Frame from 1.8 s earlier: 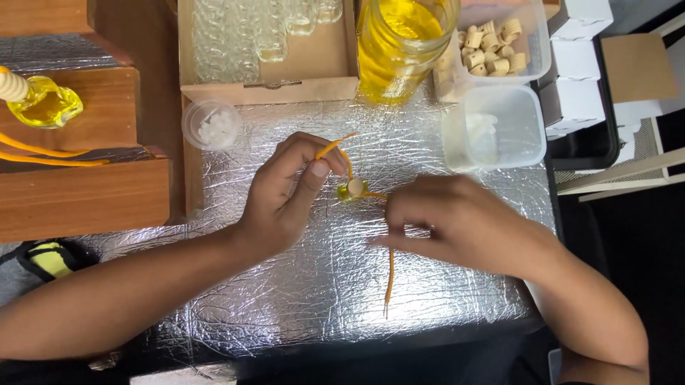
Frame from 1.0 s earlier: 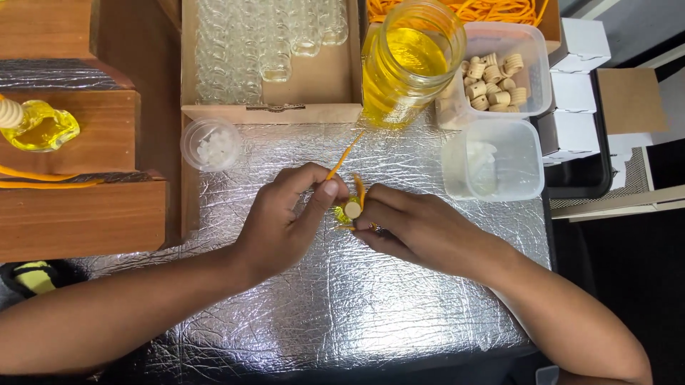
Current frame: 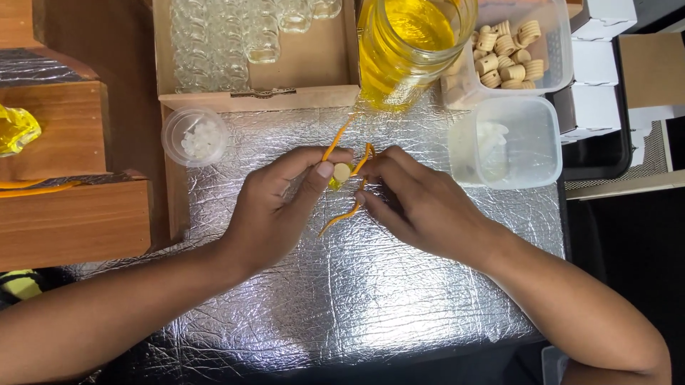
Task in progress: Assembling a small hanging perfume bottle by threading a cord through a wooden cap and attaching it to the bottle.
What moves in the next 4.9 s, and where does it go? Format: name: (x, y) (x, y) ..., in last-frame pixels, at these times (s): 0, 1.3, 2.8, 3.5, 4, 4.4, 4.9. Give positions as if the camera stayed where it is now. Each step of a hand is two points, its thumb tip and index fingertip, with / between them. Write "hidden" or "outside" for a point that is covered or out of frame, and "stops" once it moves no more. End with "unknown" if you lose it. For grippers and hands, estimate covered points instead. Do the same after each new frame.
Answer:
small yellow perfume bottle with wooden cap: (339, 174) (356, 164) stops
orange cord: (362, 163) (381, 162) (375, 160) (373, 148) stops
left hand: (320, 166)/(349, 160) (326, 184)/(347, 164) (341, 202)/(345, 186) (339, 198)/(346, 187) (271, 250)/(321, 252) (265, 235)/(305, 236) (325, 209)/(334, 193)
right hand: (361, 197)/(362, 182) (335, 239)/(347, 229) (370, 205)/(381, 219) (360, 214)/(379, 226) (364, 206)/(379, 221) (364, 198)/(380, 209) (363, 194)/(377, 206)

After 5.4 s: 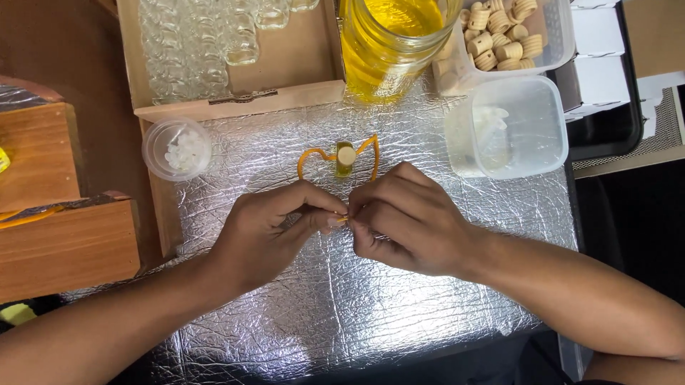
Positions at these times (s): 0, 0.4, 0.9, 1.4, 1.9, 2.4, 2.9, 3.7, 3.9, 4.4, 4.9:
orange cord: (364, 148) (363, 147) (364, 148) (365, 148) (365, 149) (364, 149) (363, 149) (364, 150) (363, 151) (370, 177) (365, 183)
left hand: (336, 224)/(342, 215) (335, 219)/(343, 209) (332, 218)/(338, 210) (335, 226)/(339, 222) (343, 225)/(344, 219) (346, 226)/(348, 217) (343, 225)/(344, 217) (347, 229)/(348, 219) (347, 229)/(349, 218) (346, 228)/(345, 223) (345, 234)/(347, 232)
right hand: (348, 218)/(366, 230) (343, 218)/(358, 217) (345, 217)/(335, 206) (349, 221)/(342, 216) (352, 219)/(350, 209) (355, 217)/(352, 207) (354, 221)/(349, 214) (350, 220)/(357, 215) (352, 218)/(359, 215) (370, 214)/(371, 217) (634, 1)/(645, 2)

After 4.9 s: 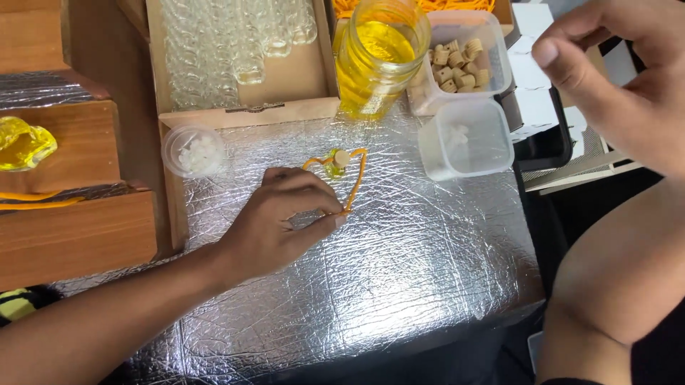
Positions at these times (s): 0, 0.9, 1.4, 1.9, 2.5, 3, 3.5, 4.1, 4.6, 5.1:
right hand: (541, 47)/(549, 48) (493, 45)/(478, 66) (492, 49)/(481, 72) (476, 57)/(482, 80) (468, 47)/(468, 65) (455, 49)/(435, 69) (473, 51)/(481, 69) (467, 59)/(461, 75) (483, 64)/(469, 71) (488, 69)/(475, 64)

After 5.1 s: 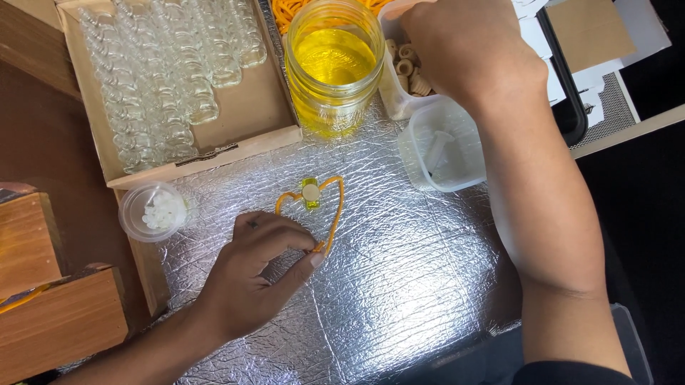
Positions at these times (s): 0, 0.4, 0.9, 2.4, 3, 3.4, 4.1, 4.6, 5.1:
orange cord: (339, 211) (337, 211) (336, 217) (306, 241) (318, 216) (317, 215) (317, 212) (315, 217) (314, 220)
small wooden bead: hidden hidden hidden (320, 226) (317, 248) stops
left hand: (320, 262)/(318, 261) (319, 264)/(319, 262) (319, 265)/(316, 264) (297, 250)/(301, 259) (300, 254)/(303, 268) (300, 254)/(302, 267) (300, 259)/(300, 270) stops
right hand: (466, 55)/(446, 54) (455, 54)/(446, 63) (505, 70)/(543, 50) (330, 226)/(311, 218) (319, 265)/(309, 241) (320, 265)/(307, 237) (323, 247)/(309, 225) (315, 262)/(308, 236) (317, 258)/(309, 235)

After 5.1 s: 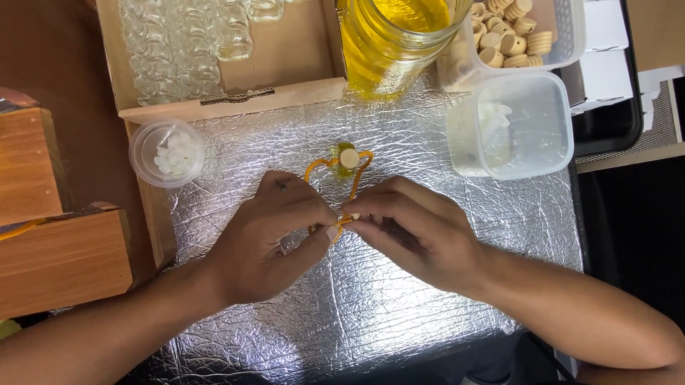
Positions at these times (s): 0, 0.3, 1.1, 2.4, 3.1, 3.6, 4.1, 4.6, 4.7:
orange cord: (353, 190) (353, 191) (357, 189) (364, 189) (358, 224) (362, 222) (344, 223) (322, 219) (324, 214)
small wooden bead: (354, 216) (349, 220) (342, 223) hidden (348, 221) (349, 212) (338, 205) (325, 202) (330, 207)
left hand: (329, 232)/(327, 245) (330, 233)/(328, 245) (333, 230)/(336, 240) (342, 241)/(345, 226) (347, 230)/(350, 219) (348, 229)/(351, 215) (329, 217)/(339, 202) (324, 208)/(323, 194) (326, 211)/(317, 198)
right hand: (350, 233)/(349, 206) (349, 234)/(345, 210) (354, 232)/(343, 210) (357, 235)/(354, 224) (403, 234)/(404, 241) (438, 266)/(430, 254) (338, 281)/(352, 277) (340, 250)/(338, 243) (339, 249)/(337, 241)

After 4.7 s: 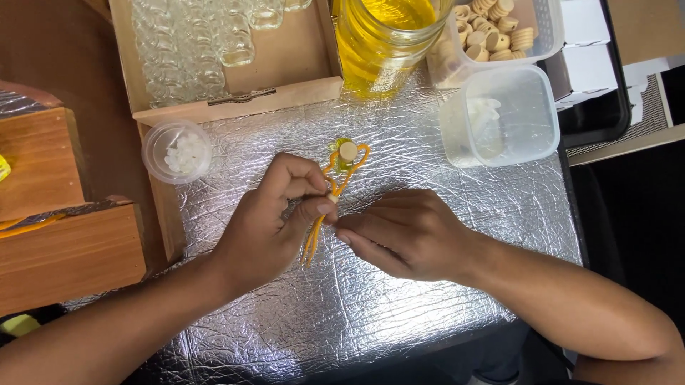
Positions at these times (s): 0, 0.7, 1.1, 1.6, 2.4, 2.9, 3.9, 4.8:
small yellow perfume bottle with wooden cap: (345, 153) (345, 153) (345, 153) (345, 153) (345, 153) (345, 153) (340, 164) (346, 169)
orange cord: (326, 205) (338, 209) (341, 208) (348, 209) (358, 215) (357, 223) stops
small wooden bead: (332, 199) (344, 221) hidden hidden hidden hidden hidden hidden
left hand: (328, 202)/(320, 191) (344, 237)/(310, 241) (332, 227)/(313, 240) (348, 233)/(325, 235) (350, 233)/(339, 216) (349, 244)/(343, 242) (352, 230)/(337, 202) (356, 255)/(329, 252)
right hand: (342, 237)/(340, 230) (352, 219)/(342, 219) (348, 227)/(351, 219) (355, 209)/(357, 209) (362, 194)/(361, 196) (361, 194)/(362, 198) (358, 197)/(359, 200) (362, 189)/(363, 195)

